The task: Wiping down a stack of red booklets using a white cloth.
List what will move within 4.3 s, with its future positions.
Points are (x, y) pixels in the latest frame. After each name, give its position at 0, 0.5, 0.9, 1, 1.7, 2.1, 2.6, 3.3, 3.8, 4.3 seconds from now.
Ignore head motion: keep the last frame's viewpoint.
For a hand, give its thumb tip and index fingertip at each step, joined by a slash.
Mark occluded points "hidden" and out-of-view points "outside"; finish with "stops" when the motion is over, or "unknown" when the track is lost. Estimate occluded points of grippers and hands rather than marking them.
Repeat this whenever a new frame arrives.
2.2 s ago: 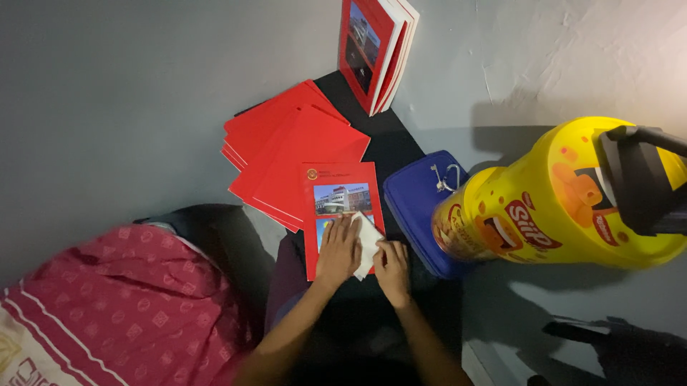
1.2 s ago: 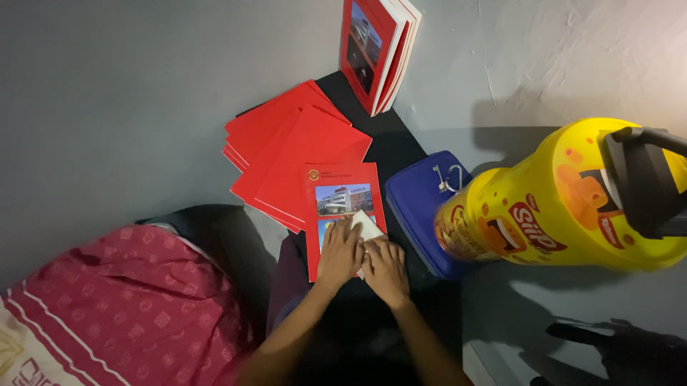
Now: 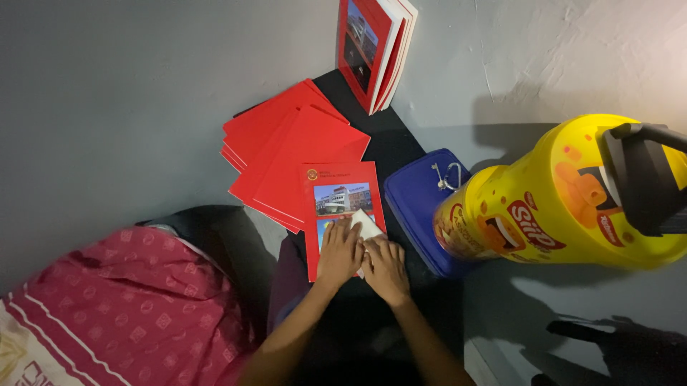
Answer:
left hand: (361, 242)/(357, 223) (357, 240)/(355, 222) (357, 239)/(356, 224) (358, 239)/(356, 226) (358, 239)/(357, 225) (359, 240)/(358, 227) (355, 239)/(354, 225) (354, 238)/(355, 227) (352, 238)/(352, 224) (337, 232)/(331, 220)
right hand: (365, 256)/(365, 239) (359, 262)/(365, 246) (355, 246)/(360, 228) (349, 251)/(358, 228) (353, 250)/(361, 230) (353, 250)/(362, 229) (350, 257)/(359, 229) (349, 257)/(356, 232) (345, 249)/(355, 221) (355, 244)/(361, 217)

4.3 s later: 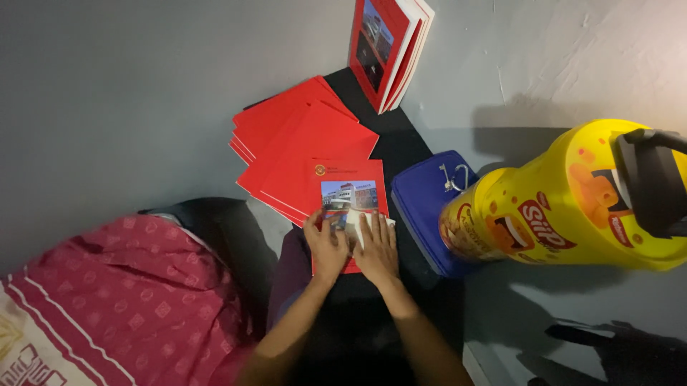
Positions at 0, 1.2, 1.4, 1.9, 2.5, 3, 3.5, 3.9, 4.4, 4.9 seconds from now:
red booklet with picture cover: (349, 214) (357, 223) (370, 230) (365, 232) (364, 239) (364, 236) (372, 241) (367, 238) (358, 241) (369, 242)
white cloth: (363, 223) (385, 219) (398, 224) (418, 232) (403, 257) (353, 240) (335, 248) (389, 230) (424, 219) (432, 220)
left hand: (340, 229)/(334, 217) (332, 253)/(339, 237) (333, 260)/(347, 241) (332, 241)/(338, 231) (336, 246)/(344, 234) (333, 249)/(336, 240) (330, 255)/(336, 245) (333, 246)/(339, 237) (337, 248)/(343, 239) (337, 247)/(346, 238)
right hand: (357, 241)/(364, 214) (392, 223)/(400, 201) (407, 220)/(411, 200) (428, 226)/(426, 206) (408, 267)/(414, 241) (357, 246)/(357, 229) (336, 260)/(339, 236) (389, 234)/(391, 218) (365, 243)/(360, 224) (395, 244)/(393, 235)

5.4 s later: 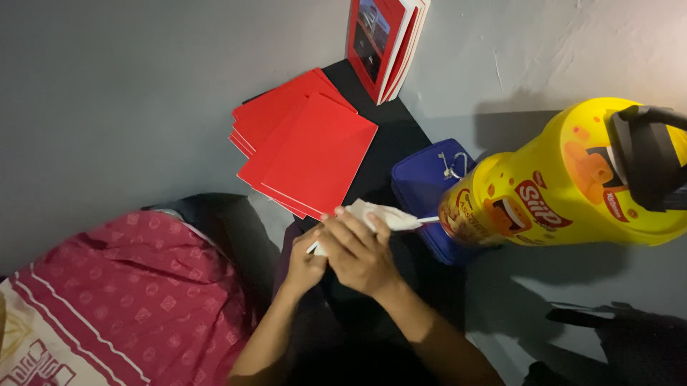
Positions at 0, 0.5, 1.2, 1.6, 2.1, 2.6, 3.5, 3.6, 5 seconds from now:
red booklet with picture cover: (370, 226) (386, 225) (364, 221) (367, 222) (319, 208) (306, 195) (325, 207) (318, 208) (342, 218)
white cloth: (378, 217) (374, 214) (406, 195) (411, 205) (398, 216) (386, 233) (372, 253) (364, 247) (398, 231)
left hand: (325, 243)/(332, 227) (335, 246)/(337, 230) (337, 237)/(342, 225) (336, 238)/(341, 227) (305, 226)/(307, 217) (296, 215)/(290, 201) (376, 264)/(339, 214) (364, 251)/(349, 227) (342, 266)/(348, 257)
right hand: (327, 246)/(322, 233) (323, 250)/(321, 227) (420, 208)/(426, 186) (411, 214)/(415, 205) (402, 229)/(402, 207) (378, 242)/(384, 220) (374, 259)/(374, 241) (374, 263)/(367, 244) (396, 231)/(401, 208)

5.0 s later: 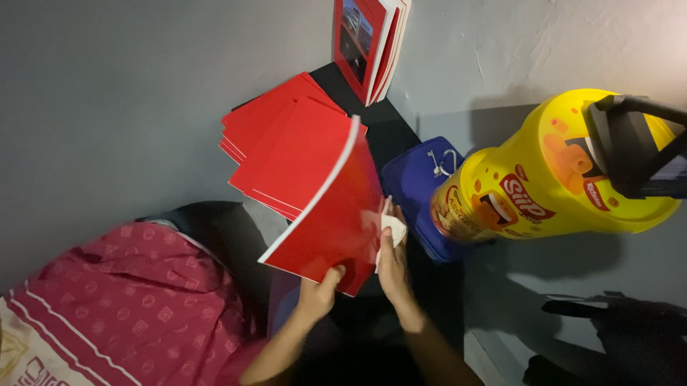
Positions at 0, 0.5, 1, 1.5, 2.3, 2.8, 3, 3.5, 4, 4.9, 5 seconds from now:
red booklet with picture cover: (335, 220) (329, 209) (322, 203) (341, 231) (352, 246) (355, 245) (353, 244) (356, 240) (368, 246) (373, 228) (373, 226)
white cloth: (391, 231) (357, 246) (354, 242) (380, 233) (388, 263) (386, 253) (384, 250) (374, 239) (392, 231) (383, 232) (377, 230)
left hand: (337, 268)/(343, 259) (340, 265)/(347, 249) (330, 249)/(337, 234) (334, 270)/(339, 258) (354, 279)/(354, 242) (359, 267)/(355, 234) (357, 264)/(353, 232) (361, 266)/(345, 212) (369, 276)/(360, 224) (377, 267)/(348, 218) (373, 255)/(348, 218)
right hand: (388, 231)/(393, 207) (362, 277)/(356, 230) (344, 269)/(353, 232) (382, 241)/(392, 201) (395, 237)/(372, 219) (394, 233)/(372, 214) (391, 231)/(373, 211) (367, 243)/(387, 202) (378, 234)/(412, 191) (371, 240)/(409, 204) (366, 250)/(401, 208)

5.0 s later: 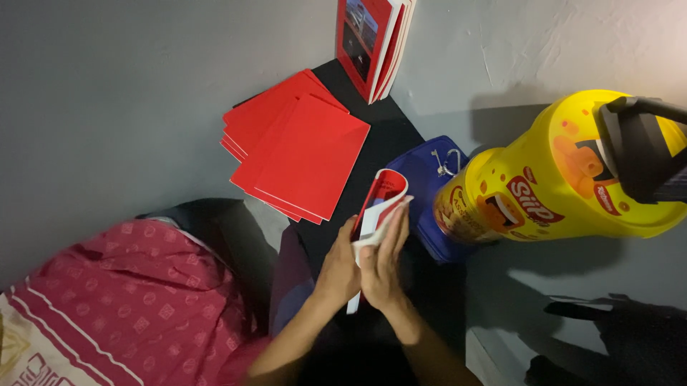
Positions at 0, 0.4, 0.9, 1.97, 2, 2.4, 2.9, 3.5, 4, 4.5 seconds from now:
red booklet with picture cover: (376, 225) (375, 233) (342, 223) (332, 211) (330, 213) (340, 211) (352, 237) (326, 213) (341, 203) (343, 232)
white cloth: (380, 229) (388, 218) (373, 236) (404, 211) (402, 212) (355, 221) (379, 207) (373, 213) (365, 239) (386, 241)
left hand: (375, 254)/(350, 217) (380, 268)/(356, 220) (355, 236)/(322, 205) (304, 223)/(305, 209) (306, 225)/(308, 212) (325, 237)/(332, 217) (337, 257)/(350, 236) (314, 254)/(322, 221) (322, 255)/(331, 220) (311, 258)/(329, 229)
right hand: (368, 250)/(404, 208) (387, 221)/(420, 187) (377, 228)/(367, 209) (396, 224)/(401, 202) (395, 224)/(400, 203) (335, 249)/(345, 215) (384, 212)/(385, 182) (364, 240)/(374, 208) (345, 263)/(363, 231) (396, 234)/(393, 208)

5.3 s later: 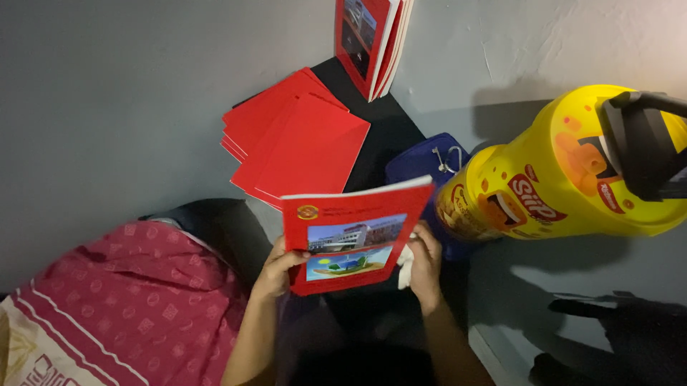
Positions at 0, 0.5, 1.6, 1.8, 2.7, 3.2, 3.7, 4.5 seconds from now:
red booklet with picture cover: (350, 240) (356, 225) (358, 229) (365, 229) (393, 115) (377, 54) (359, 42) (367, 43)
white cloth: (406, 268) (407, 278) (396, 284) (395, 283) (393, 219) (381, 148) (370, 122) (375, 124)
left hand: (302, 258)/(316, 235) (313, 219)/(322, 219) (315, 213)/(323, 216) (327, 212)/(332, 213) (337, 218)/(324, 193) (341, 220)/(326, 195) stops
right hand: (410, 239)/(402, 230) (393, 242)/(386, 232) (384, 265)/(380, 265) (386, 259)/(380, 255) (395, 165)/(396, 165) (383, 88)/(386, 89) (369, 68)/(375, 73) (378, 89)/(388, 87)

